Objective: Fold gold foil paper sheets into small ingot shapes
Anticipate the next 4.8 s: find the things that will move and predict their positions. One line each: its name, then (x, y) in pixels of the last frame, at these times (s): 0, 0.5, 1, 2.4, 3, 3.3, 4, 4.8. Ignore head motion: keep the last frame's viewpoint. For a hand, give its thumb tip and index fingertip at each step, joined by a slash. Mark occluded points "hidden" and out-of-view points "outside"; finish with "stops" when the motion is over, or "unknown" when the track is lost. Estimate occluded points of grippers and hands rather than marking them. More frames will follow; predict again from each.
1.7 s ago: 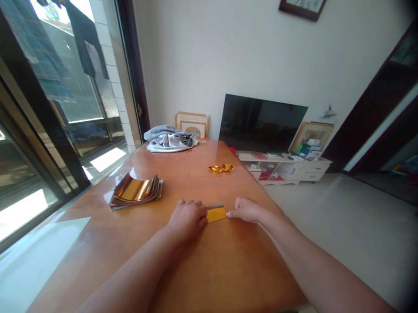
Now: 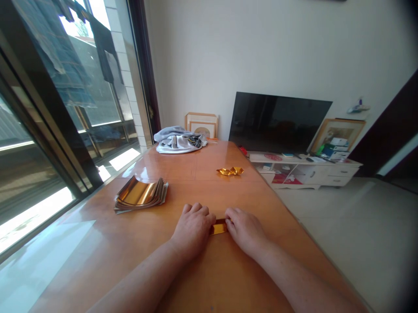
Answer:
gold foil paper sheet: (219, 227) (219, 227) (219, 226) (219, 224) (224, 229) (224, 232) (223, 235) (226, 240)
left hand: (213, 225)/(212, 228) (213, 226)/(211, 228) (208, 223)/(208, 227) (210, 225)/(212, 224) (215, 232)/(214, 230) (215, 237)/(217, 233) (220, 232)/(218, 236) (223, 237)/(220, 235)
right hand: (230, 221)/(229, 223) (232, 222)/(231, 225) (234, 218)/(233, 220) (230, 218)/(230, 213) (232, 213)/(231, 216) (231, 213)/(230, 218) (231, 214)/(229, 219) (230, 218)/(229, 222)

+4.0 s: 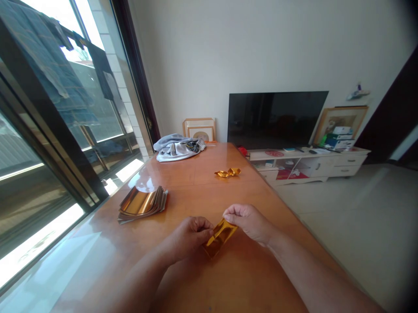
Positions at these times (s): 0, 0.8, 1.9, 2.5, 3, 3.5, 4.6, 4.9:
gold foil paper sheet: (219, 237) (222, 242) (221, 239) (221, 237) (218, 239) (216, 240) (212, 237) (211, 236)
left hand: (215, 234)/(215, 238) (219, 239)/(217, 237) (209, 236)/(218, 240) (211, 241)/(216, 233) (211, 239)/(215, 228) (211, 236)/(214, 223) (207, 241)/(210, 228) (206, 241)/(210, 229)
right hand: (225, 216)/(225, 221) (225, 220)/(225, 224) (224, 221)/(223, 221) (225, 221)/(224, 219) (230, 231)/(226, 233) (225, 251)/(219, 246) (219, 241)/(218, 247) (220, 242)/(219, 248)

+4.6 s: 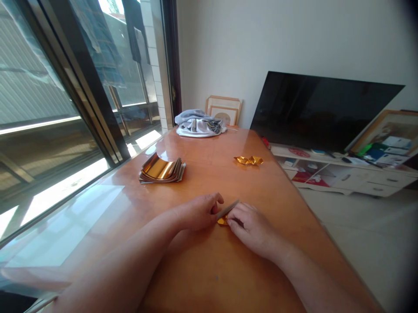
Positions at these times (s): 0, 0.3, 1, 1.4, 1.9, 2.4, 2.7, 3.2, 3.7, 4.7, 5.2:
right hand: (232, 221)/(230, 226) (233, 222)/(230, 227) (233, 228)/(229, 229) (234, 229)/(226, 227) (236, 226)/(229, 228) (238, 227)/(235, 232) (236, 227)/(234, 231) (233, 225)/(231, 228) (231, 219)/(231, 223) stops

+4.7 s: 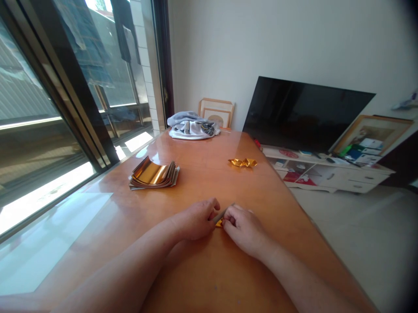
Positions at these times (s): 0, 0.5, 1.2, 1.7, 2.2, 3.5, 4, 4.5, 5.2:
gold foil paper sheet: (220, 219) (221, 219) (221, 218) (221, 219) (222, 218) (231, 217) (232, 218) (230, 216) (228, 214)
left hand: (218, 220)/(220, 214) (219, 220)/(219, 214) (217, 221)/(219, 216) (218, 220)/(220, 214) (216, 222)/(223, 223) (217, 224)/(225, 222) (215, 223)/(225, 222) (214, 224)/(225, 223) (213, 225)/(223, 231)
right hand: (227, 221)/(229, 225) (229, 222)/(229, 224) (228, 220)/(228, 223) (228, 220)/(229, 221) (230, 218)/(227, 221) (245, 238)/(228, 231) (249, 238)/(240, 237) (235, 234)/(225, 232) (229, 237)/(219, 231)

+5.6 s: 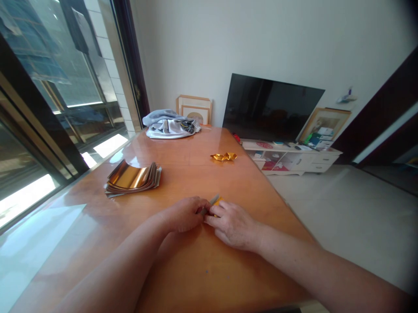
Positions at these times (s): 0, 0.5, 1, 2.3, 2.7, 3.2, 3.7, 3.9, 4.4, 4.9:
gold foil paper sheet: (214, 205) (217, 208) (216, 208) (218, 203) (222, 208) (223, 208) (222, 208) (223, 210) (221, 207) (219, 206)
left hand: (200, 219)/(211, 219) (206, 213)/(212, 214) (207, 213)/(212, 216) (206, 209)/(208, 192) (209, 208)/(212, 207) (210, 214)/(214, 214) (217, 216)/(216, 220) (216, 217)/(213, 221) (216, 215)/(213, 221) (213, 216)/(213, 224)
right hand: (214, 226)/(206, 223) (230, 201)/(222, 201) (223, 200)/(217, 191) (224, 196)/(224, 193) (228, 204)/(227, 190) (229, 206)/(234, 189) (232, 206)/(232, 194) (239, 204)/(231, 199) (234, 223)/(229, 221) (231, 215)/(227, 219)

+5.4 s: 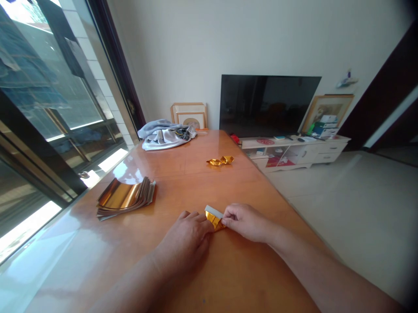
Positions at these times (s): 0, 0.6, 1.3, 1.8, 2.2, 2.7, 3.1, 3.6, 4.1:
left hand: (208, 235)/(212, 240) (213, 238)/(225, 231) (215, 237)/(224, 233) (216, 236)/(222, 234) (215, 236)/(223, 233) (216, 237)/(221, 234) (214, 239)/(223, 234) (213, 241)/(222, 238) (211, 241)/(224, 236)
right hand: (224, 222)/(227, 225) (236, 219)/(233, 222) (237, 222)/(235, 222) (234, 221)/(231, 225) (234, 222)/(230, 225) (232, 225)/(223, 227) (230, 225)/(223, 226) (230, 225)/(220, 222) (231, 226)/(222, 227)

